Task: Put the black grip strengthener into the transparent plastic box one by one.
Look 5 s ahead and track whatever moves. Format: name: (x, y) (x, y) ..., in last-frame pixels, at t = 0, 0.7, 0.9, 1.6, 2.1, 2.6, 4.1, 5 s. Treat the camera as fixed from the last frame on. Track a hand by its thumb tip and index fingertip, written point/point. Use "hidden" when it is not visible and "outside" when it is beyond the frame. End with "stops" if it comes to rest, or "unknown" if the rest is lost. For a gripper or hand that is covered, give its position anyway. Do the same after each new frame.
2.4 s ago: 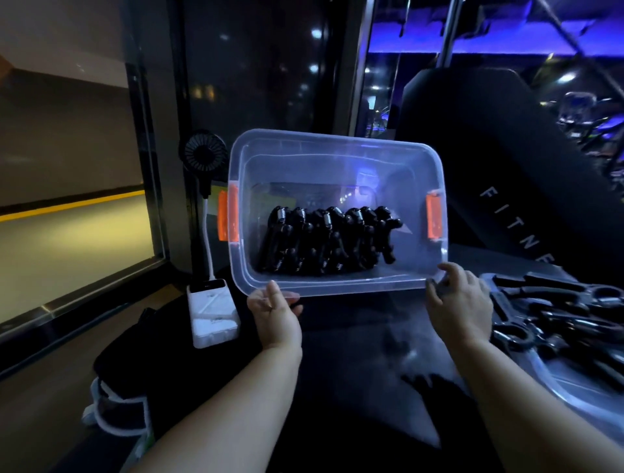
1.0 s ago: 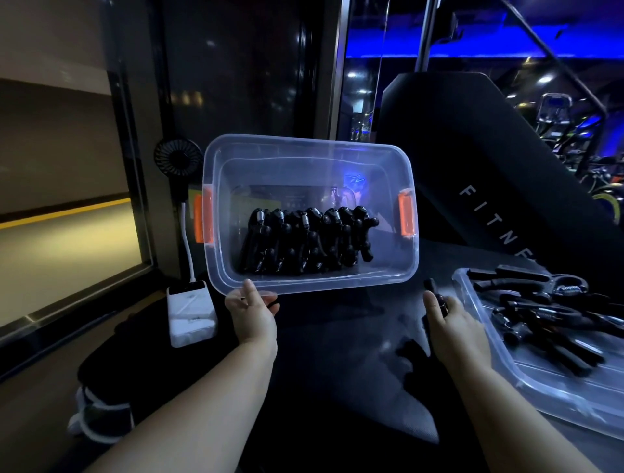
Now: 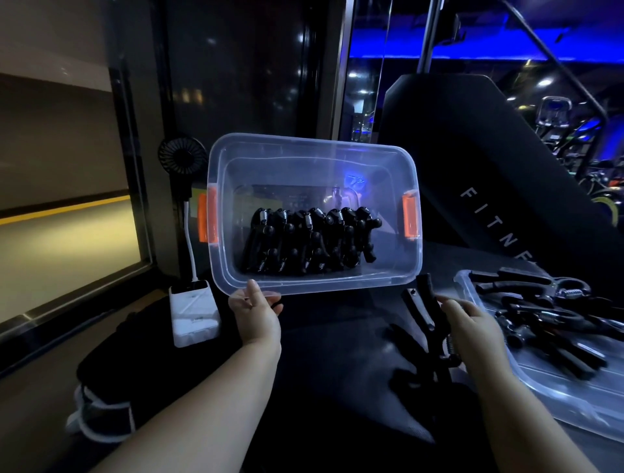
transparent plastic box with orange latches: (314, 215) (311, 213) (311, 212) (311, 212) (311, 211) (312, 211) (317, 217) (342, 230)
black grip strengthener: (432, 327) (419, 313) (385, 286) (260, 235) (248, 239) (247, 240) (250, 241) (273, 248)
left hand: (247, 282)/(253, 289) (247, 282)/(252, 289) (248, 283)/(252, 290) (243, 286)/(248, 290) (241, 288)/(248, 289) (242, 289)/(250, 290) (275, 279)/(246, 295) (354, 299)/(340, 309)
right hand: (444, 304)/(433, 300) (417, 321)/(436, 265) (380, 300)/(423, 235) (260, 260)/(276, 198) (253, 259)/(268, 202) (252, 253)/(263, 200) (405, 266)/(402, 277) (446, 289)/(447, 290)

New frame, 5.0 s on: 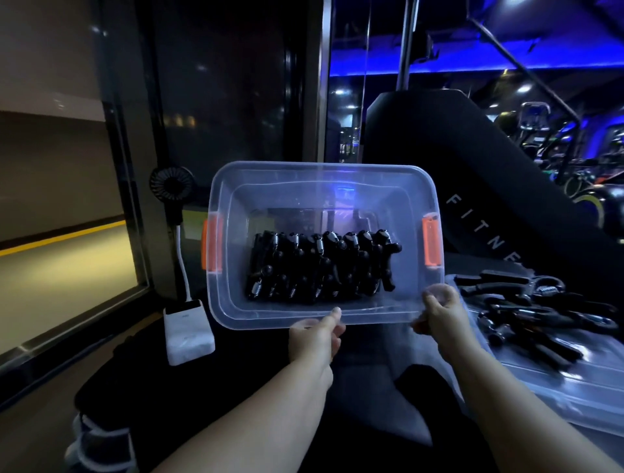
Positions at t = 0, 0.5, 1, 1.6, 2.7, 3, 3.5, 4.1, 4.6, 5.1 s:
black grip strengthener: (260, 265) (269, 270) (272, 272) (273, 273) (273, 273) (273, 273) (273, 273) (272, 273) (270, 273) (265, 273)
black grip strengthener: hidden hidden hidden hidden (522, 315) (521, 318) (531, 329) (517, 318) (517, 315) (474, 265)
left hand: (338, 309)/(326, 319) (356, 310)/(360, 332) (357, 313)/(359, 332) (357, 312)/(357, 331) (357, 313)/(357, 332) (357, 314)/(357, 331) (357, 314)/(357, 331) (357, 314)/(356, 331) (355, 314)/(354, 331) (322, 317)/(310, 331)
right hand: (426, 294)/(426, 295) (440, 302)/(439, 304) (488, 315)/(493, 316) (486, 337)/(508, 337) (499, 315)/(527, 304) (507, 313)/(536, 315) (533, 331)/(548, 330) (489, 323)/(532, 325) (509, 324)/(546, 345) (476, 270)/(489, 288)

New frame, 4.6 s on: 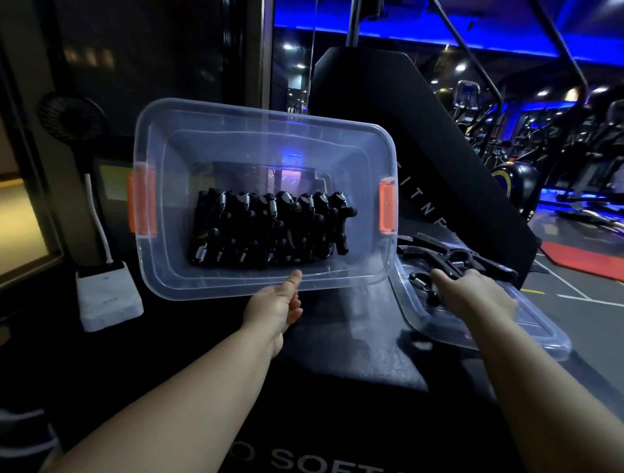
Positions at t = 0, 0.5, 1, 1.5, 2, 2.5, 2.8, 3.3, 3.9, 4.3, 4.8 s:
black grip strengthener: (206, 228) (200, 228) (197, 227) (195, 227) (190, 225) (187, 224) (189, 224) (195, 224) (204, 229) stops
black grip strengthener: (441, 265) (409, 217) (293, 202) (252, 179) (239, 179) (232, 185) (232, 185) (224, 183) (237, 186) stops
left hand: (297, 268)/(297, 286) (264, 272)/(252, 288) (226, 267)/(217, 286) (207, 276)/(173, 277) (204, 266)/(163, 263) (205, 269)/(162, 264) (206, 269)/(162, 265) (203, 268)/(162, 266) stops
right hand: (434, 272)/(461, 290) (411, 220)/(420, 239) (298, 205)/(312, 217) (258, 188)/(265, 186) (244, 185)/(241, 175) (235, 182)/(252, 177) (233, 181)/(256, 175) (292, 191)/(304, 183) (426, 273)/(430, 274) (409, 281)/(420, 285) (405, 284)/(421, 286)

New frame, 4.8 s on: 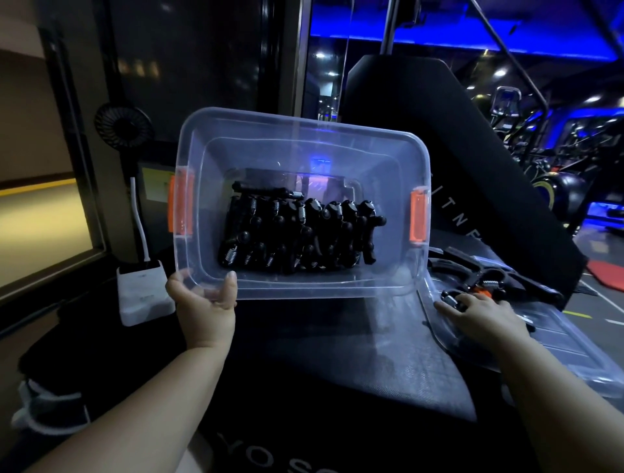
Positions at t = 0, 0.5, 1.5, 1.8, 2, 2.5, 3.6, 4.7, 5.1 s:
black grip strengthener: (463, 305) (464, 307) (452, 305) (450, 281) (428, 269) (340, 216) (327, 196) (336, 194) (340, 196)
right hand: (435, 299)/(452, 302) (442, 321)/(454, 299) (442, 306)/(454, 306) (438, 285)/(446, 283) (408, 274)/(413, 260) (329, 220)/(328, 202) (320, 193)/(325, 193) (422, 236)/(422, 228) (450, 291)/(453, 280)

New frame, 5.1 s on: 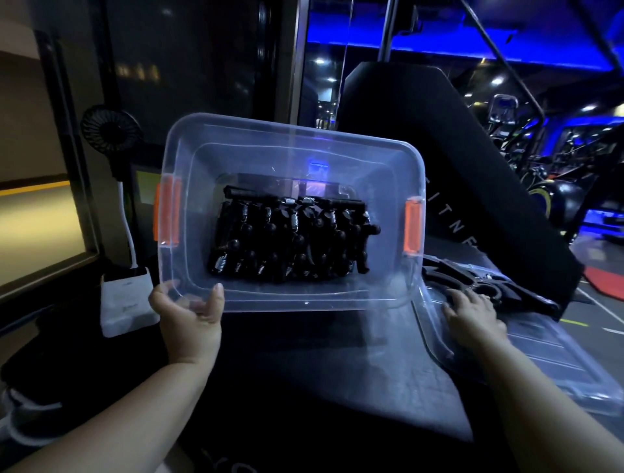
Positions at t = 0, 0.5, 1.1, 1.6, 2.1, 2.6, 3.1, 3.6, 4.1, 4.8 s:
black grip strengthener: (226, 239) (228, 239) (226, 239) (225, 239) (224, 239) (220, 239) (217, 239) stops
black grip strengthener: (259, 197) (261, 197) (260, 197) (260, 198) (258, 197) (254, 199) (244, 196) hidden hidden hidden
black grip strengthener: hidden (453, 295) (454, 296) (459, 307) (448, 311) (430, 279) (301, 229) (259, 191) stops
right hand: (444, 301)/(448, 290) (438, 297)/(450, 290) (428, 298)/(464, 310) (427, 306)/(475, 316) (436, 315)/(462, 325) (428, 303)/(439, 298) (302, 254)/(320, 239) (267, 203)/(280, 189) (259, 198)/(271, 189) (255, 191)/(268, 182)

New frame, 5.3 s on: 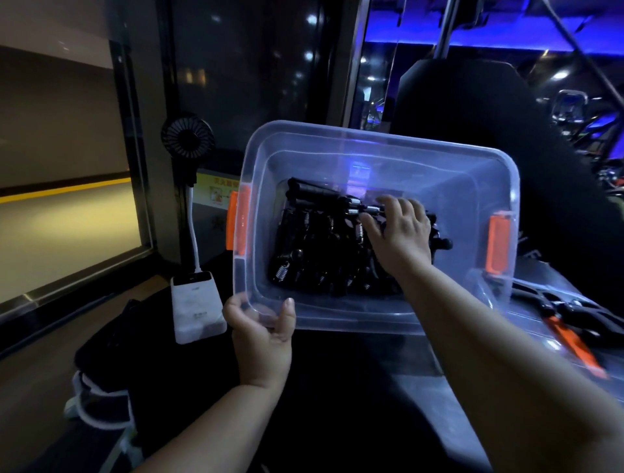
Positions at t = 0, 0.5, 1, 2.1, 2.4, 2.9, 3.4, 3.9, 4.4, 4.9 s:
transparent plastic box with orange latches: (373, 228) (364, 227) (362, 227) (358, 227) (361, 227) stops
black and orange grip strengthener: (577, 332) (577, 332) (577, 332) (600, 353) (581, 333) (569, 334) (557, 336) (550, 336) (550, 333) (551, 276)
transparent plastic lid: (565, 361) (565, 361) (565, 361) outside (614, 406) (606, 402) stops
right hand: (363, 213)/(378, 201) (496, 275)/(497, 271) (521, 336)/(530, 346) (510, 355)/(542, 387) (561, 335)/(590, 329) (563, 344)/(594, 341) (532, 343)/(580, 339) (516, 334)/(583, 339) (520, 332)/(581, 334) (524, 299)/(564, 244)

